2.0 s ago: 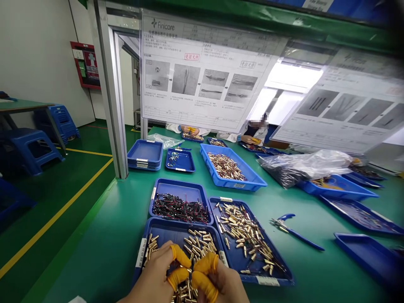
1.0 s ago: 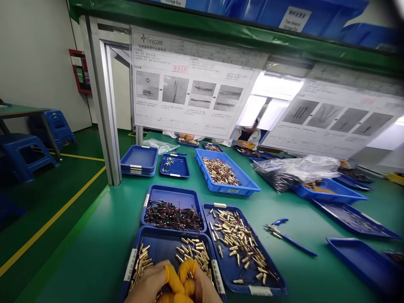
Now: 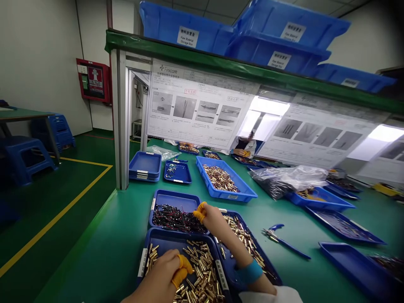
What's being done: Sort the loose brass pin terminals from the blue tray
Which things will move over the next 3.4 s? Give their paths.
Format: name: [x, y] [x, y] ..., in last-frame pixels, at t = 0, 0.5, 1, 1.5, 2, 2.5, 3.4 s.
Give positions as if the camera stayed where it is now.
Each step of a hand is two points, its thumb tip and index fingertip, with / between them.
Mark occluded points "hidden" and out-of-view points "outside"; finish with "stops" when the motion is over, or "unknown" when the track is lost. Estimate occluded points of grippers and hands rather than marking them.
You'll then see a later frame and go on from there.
black wired component: [199, 219] [190, 267] [191, 271] [192, 268] [189, 273] hidden hidden
brass pin terminal: hidden hidden [167, 274] [168, 275] [170, 275] [171, 275] [173, 288]
left hand: [181, 273]/[190, 279] [185, 262]/[189, 260] [187, 267]/[188, 272] [189, 261]/[189, 261] [184, 258]/[183, 257] [189, 269]/[187, 274] [201, 289]/outside
right hand: [196, 211]/[198, 216] [192, 270]/[192, 265] [189, 269]/[190, 282] [194, 270]/[191, 271] [189, 272]/[188, 282] [188, 280]/[190, 279] outside/[194, 300]

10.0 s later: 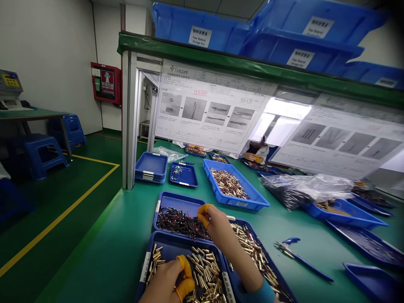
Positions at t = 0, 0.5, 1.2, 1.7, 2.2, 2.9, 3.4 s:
black wired component: [200, 221] [194, 275] [198, 282] [197, 275] [196, 280] [198, 281] hidden
brass pin terminal: hidden [170, 284] [169, 281] [168, 278] [191, 277] [192, 279] [192, 288]
left hand: [186, 283]/[192, 284] [187, 276]/[192, 274] [195, 277]/[191, 276] [186, 270]/[197, 269] [185, 274]/[198, 278] [186, 273]/[195, 283] [188, 280]/[193, 294]
right hand: [201, 216]/[199, 219] [195, 280]/[194, 277] [197, 281]/[196, 283] [200, 280]/[198, 288] [200, 282]/[194, 285] [200, 282]/[203, 299] [200, 291]/[199, 289]

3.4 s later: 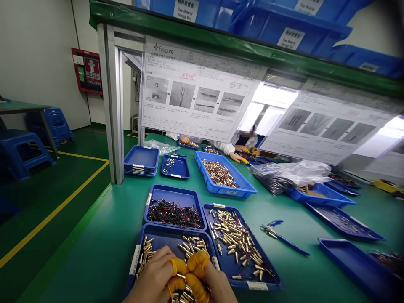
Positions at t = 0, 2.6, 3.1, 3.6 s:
black wired component: hidden hidden [191, 207] [182, 266]
right hand: [189, 278]/[189, 276] [227, 217]/[224, 216] [189, 203]/[190, 206] [179, 274]/[182, 278]

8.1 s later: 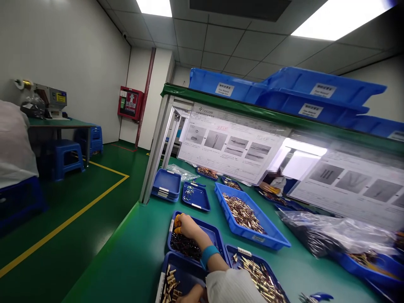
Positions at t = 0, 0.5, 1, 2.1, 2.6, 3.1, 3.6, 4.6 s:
black wired component: hidden [199, 231] outside outside outside outside outside hidden
right hand: [174, 229]/[174, 226] [200, 224]/[196, 220] outside outside outside outside outside outside

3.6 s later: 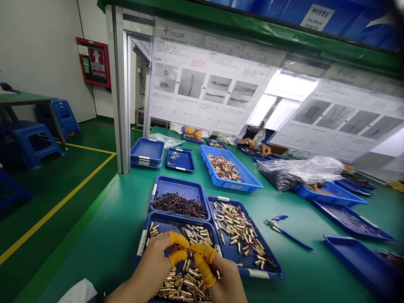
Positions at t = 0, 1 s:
brass pin terminal: [186, 250] [187, 261]
left hand: [184, 253]/[191, 248] [185, 262]/[190, 267]
right hand: [195, 254]/[190, 259] [190, 259]/[194, 268]

